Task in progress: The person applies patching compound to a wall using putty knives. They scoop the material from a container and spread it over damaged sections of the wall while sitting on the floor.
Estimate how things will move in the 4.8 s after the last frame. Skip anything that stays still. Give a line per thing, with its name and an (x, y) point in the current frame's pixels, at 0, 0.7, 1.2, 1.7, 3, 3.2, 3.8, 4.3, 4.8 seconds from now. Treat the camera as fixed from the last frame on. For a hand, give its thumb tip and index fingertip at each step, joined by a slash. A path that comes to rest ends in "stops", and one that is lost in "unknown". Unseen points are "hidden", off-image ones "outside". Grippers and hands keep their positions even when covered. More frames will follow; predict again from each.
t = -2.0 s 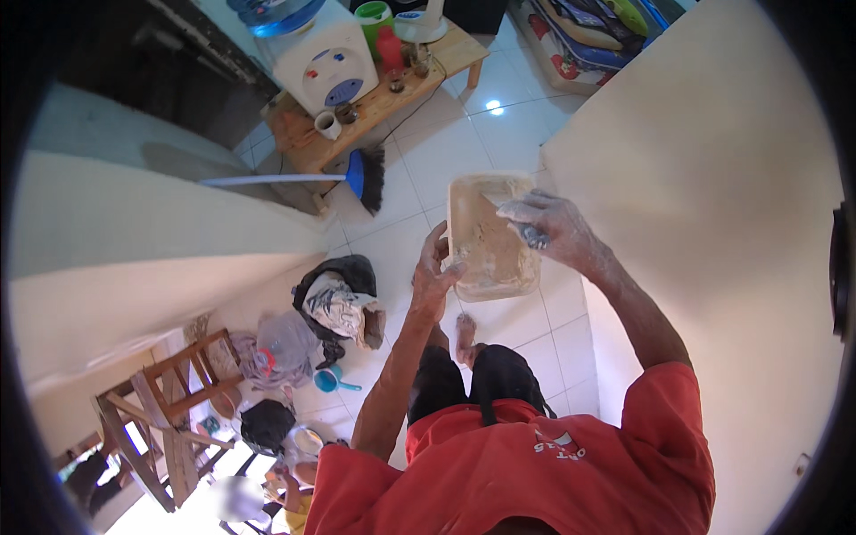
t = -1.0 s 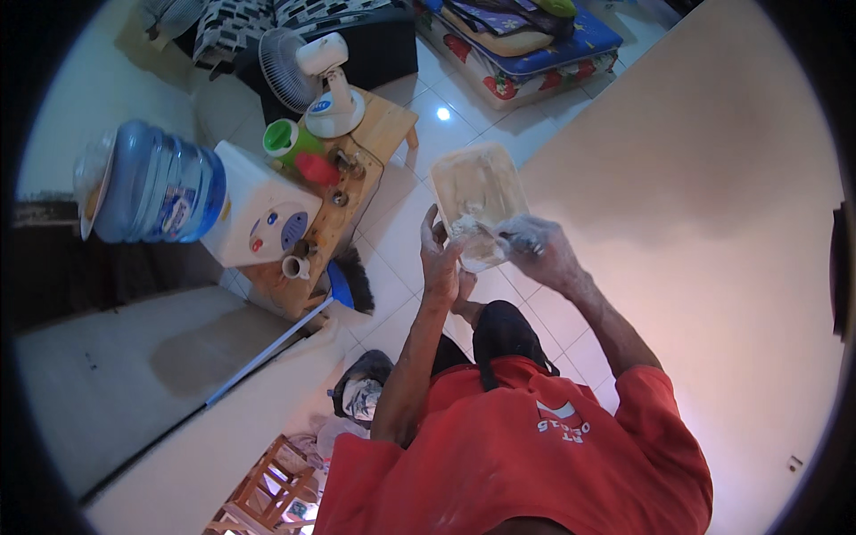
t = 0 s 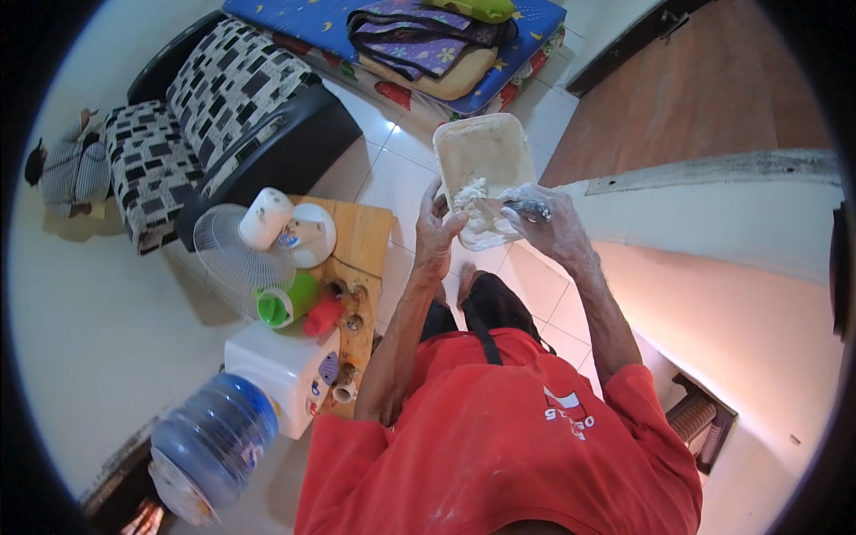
cream rectangular plastic tub: (484, 178) (529, 83) (544, 36) outside outside outside outside outside outside
narrow putty knife with black handle: (506, 206) (531, 111) (562, 32) outside outside outside outside outside outside
left hand: (468, 215)/(444, 178) (507, 92)/(497, 78) (521, 35)/(515, 28) outside outside outside outside outside outside
right hand: (510, 214)/(509, 200) (535, 121)/(528, 100) (561, 34)/(561, 32) outside outside outside outside outside outside

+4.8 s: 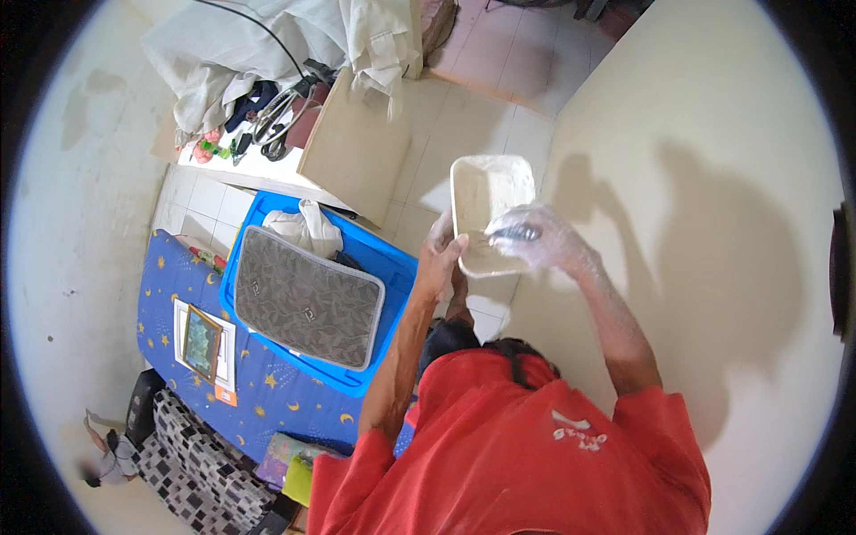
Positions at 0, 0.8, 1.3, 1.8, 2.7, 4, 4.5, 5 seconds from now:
cream rectangular plastic tub: (494, 215) (499, 44) (465, 11) (435, 1) outside outside outside (306, 4)
narrow putty knife with black handle: (498, 234) (521, 31) outside outside outside outside outside outside
left hand: (468, 238)/(455, 207) (491, 55)/(472, 51) (465, 18)/(445, 22) (432, 7)/(414, 15) outside/(397, 2) outside outside/(323, 10) (309, 6)/(300, 21)
right hand: (503, 245)/(493, 227) (517, 37)/(515, 37) (484, 0)/(482, 2) outside outside outside outside outside

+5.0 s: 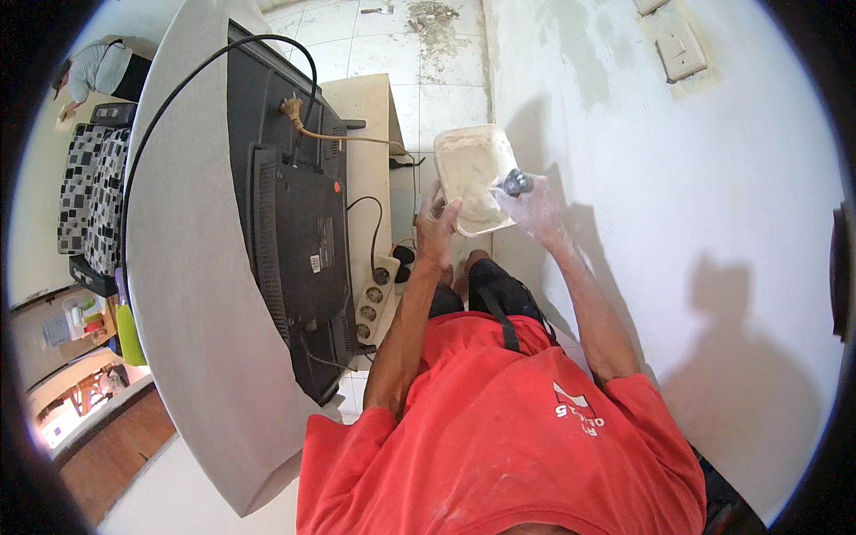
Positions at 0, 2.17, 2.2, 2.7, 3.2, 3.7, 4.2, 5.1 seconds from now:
cream rectangular plastic tub: (477, 179) outside outside outside (407, 24) stops
narrow putty knife with black handle: (504, 187) outside outside outside (410, 20) (422, 60) (408, 52) (410, 55)
wide scraper with orange and black handle: (377, 11) (377, 11) (377, 11) (377, 11) (377, 11) (377, 11) (368, 5) (400, 4)
left hand: (458, 201)/(442, 181) outside outside outside (393, 19)/(399, 23) (404, 43)/(405, 44) (360, 10)/(360, 5) (396, 7)/(396, 13)
right hand: (497, 192)/(501, 188) outside outside outside (408, 20)/(412, 20) (430, 60)/(429, 63) (393, 66)/(395, 67) (398, 64)/(402, 66)

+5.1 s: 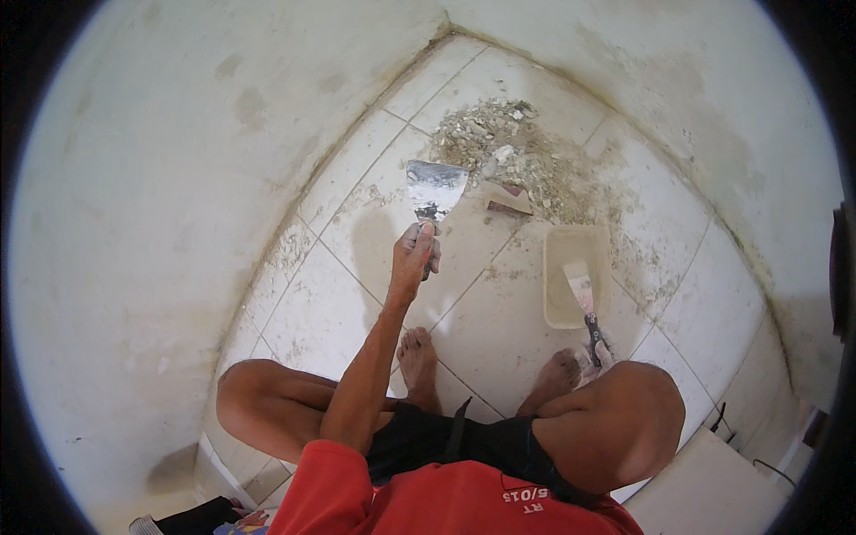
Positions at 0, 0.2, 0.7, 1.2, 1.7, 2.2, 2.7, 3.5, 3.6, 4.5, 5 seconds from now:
narrow putty knife with black handle: (587, 309) (585, 311) (583, 311) (590, 309) (583, 294) (588, 296) (589, 249) (596, 218) (587, 217) (579, 211) (548, 238)
wide scraper with orange and black handle: (431, 211) (438, 213) (458, 218) (474, 213) (581, 283) (612, 253) (687, 279) (656, 307) (669, 304) (696, 303) (694, 299)
left hand: (427, 223)/(438, 235) (436, 227)/(445, 231) (458, 234)/(467, 236) (478, 234)/(471, 225) (580, 314)/(578, 303) (589, 315)/(589, 303) (589, 277)/(589, 274) (550, 208)/(597, 196) (543, 208)/(585, 195) (571, 199)/(553, 189) (538, 235)/(537, 236)
right hand: (606, 364)/(600, 348) (613, 361)/(608, 344) (605, 359)/(602, 340) (590, 350)/(591, 326) (585, 338)/(594, 313) (601, 287)/(587, 279) (696, 282)/(683, 273) (667, 309)/(653, 312) (678, 312)/(663, 315) (711, 308)/(697, 323) (707, 302)/(695, 299)

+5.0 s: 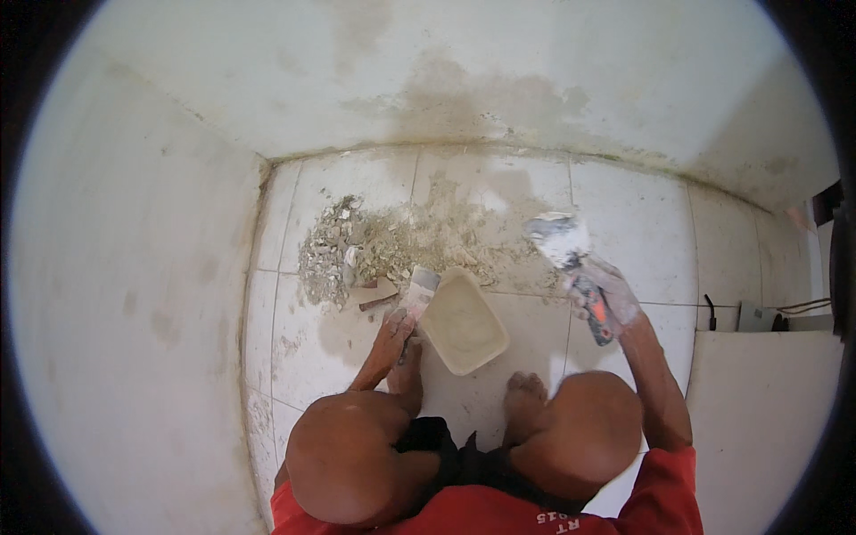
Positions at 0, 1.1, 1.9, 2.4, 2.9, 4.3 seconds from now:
narrow putty knife with black handle: (415, 306) (223, 169) (205, 185) (220, 196) (233, 196) (238, 207)
wide scraper with orange and black handle: (572, 265) (511, 172) (477, 126) (499, 149) (472, 152) (495, 141)
left hand: (400, 313)/(407, 310) (225, 171)/(244, 171) (201, 190)/(217, 194) (215, 198)/(227, 207) (229, 198)/(240, 211) (232, 207)/(241, 222)
right hand: (586, 260)/(572, 265) (518, 167)/(506, 166) (479, 113)/(472, 119) (508, 138)/(498, 138) (475, 144)/(463, 147) (497, 134)/(498, 133)

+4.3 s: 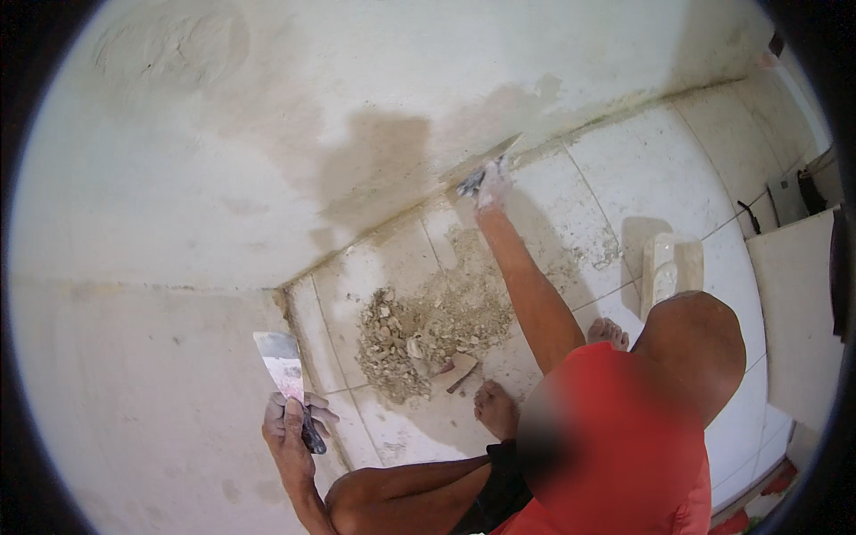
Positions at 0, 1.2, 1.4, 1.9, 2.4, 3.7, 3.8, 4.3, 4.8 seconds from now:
narrow putty knife with black handle: (293, 391) (303, 392) (304, 389) (319, 376) (315, 386) (301, 358) (299, 349) (304, 355) (328, 367)
wide scraper with orange and black handle: (490, 166) (425, 207) (470, 167) (461, 148) (475, 166) (370, 261) (378, 258) (438, 213) (509, 2)
left hand: (289, 396)/(305, 399) (300, 400)/(315, 404) (300, 397)/(314, 398) (316, 384)/(329, 390) (313, 399)/(325, 403) (296, 370)/(316, 384) (296, 370)/(311, 371) (300, 390)/(293, 361) (323, 392)/(316, 368)
right hand: (488, 158)/(488, 155) (417, 209)/(417, 201) (460, 163)/(455, 161) (439, 154)/(457, 141) (467, 165)/(463, 163) (391, 264)/(377, 251) (396, 274)/(391, 267) (460, 237)/(439, 239) (514, 37)/outside

